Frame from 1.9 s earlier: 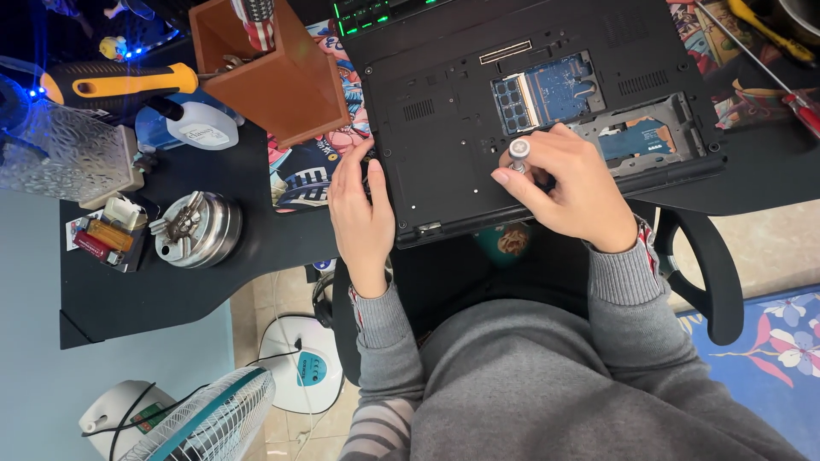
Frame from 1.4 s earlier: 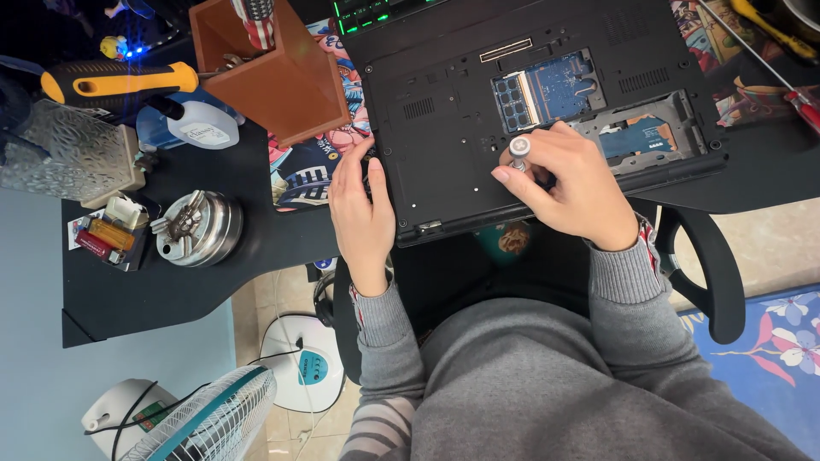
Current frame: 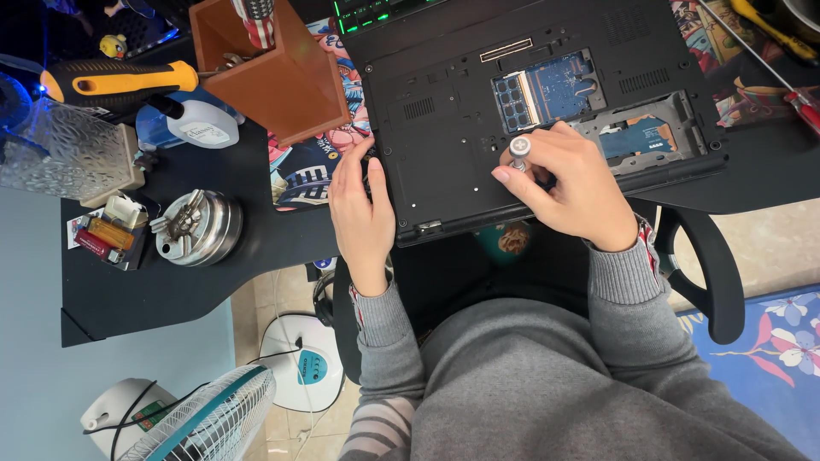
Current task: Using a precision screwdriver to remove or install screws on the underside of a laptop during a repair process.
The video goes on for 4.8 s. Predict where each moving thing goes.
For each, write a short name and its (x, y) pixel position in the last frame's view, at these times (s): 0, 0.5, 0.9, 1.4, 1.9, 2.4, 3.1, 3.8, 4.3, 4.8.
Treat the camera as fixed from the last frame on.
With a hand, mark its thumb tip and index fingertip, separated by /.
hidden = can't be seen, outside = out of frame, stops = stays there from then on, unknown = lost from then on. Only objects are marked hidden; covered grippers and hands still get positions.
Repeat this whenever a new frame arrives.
silver precision screwdriver: (518, 161) (518, 162) (518, 163) (538, 158) (510, 134) (501, 150) stops
right hand: (500, 167)/(497, 170) (499, 168)/(496, 169) (500, 169)/(498, 174) (512, 164)/(506, 170) (491, 135)/(477, 141) (478, 160)/(477, 164) (477, 164)/(476, 167) stops

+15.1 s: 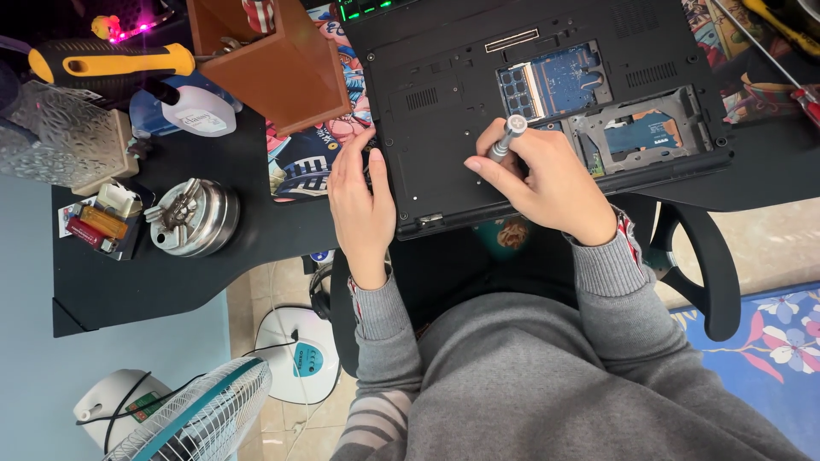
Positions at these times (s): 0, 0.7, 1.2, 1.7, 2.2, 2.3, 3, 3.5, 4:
silver precision screwdriver: (501, 147) (510, 140) (438, 159) (428, 170) (430, 177) (428, 179) (427, 171) stops
left hand: (372, 154)/(375, 131) (372, 155)/(375, 132) (372, 154)/(375, 130) (373, 151)/(372, 127) (451, 189)/(445, 148) (448, 173)/(442, 144) (371, 142)/(366, 117) stops
right hand: (479, 160)/(475, 162) (479, 147)/(476, 154) (420, 172)/(414, 174) (416, 184)/(412, 184) (421, 191)/(426, 191) (422, 188)/(424, 192) (412, 186)/(408, 189) stops

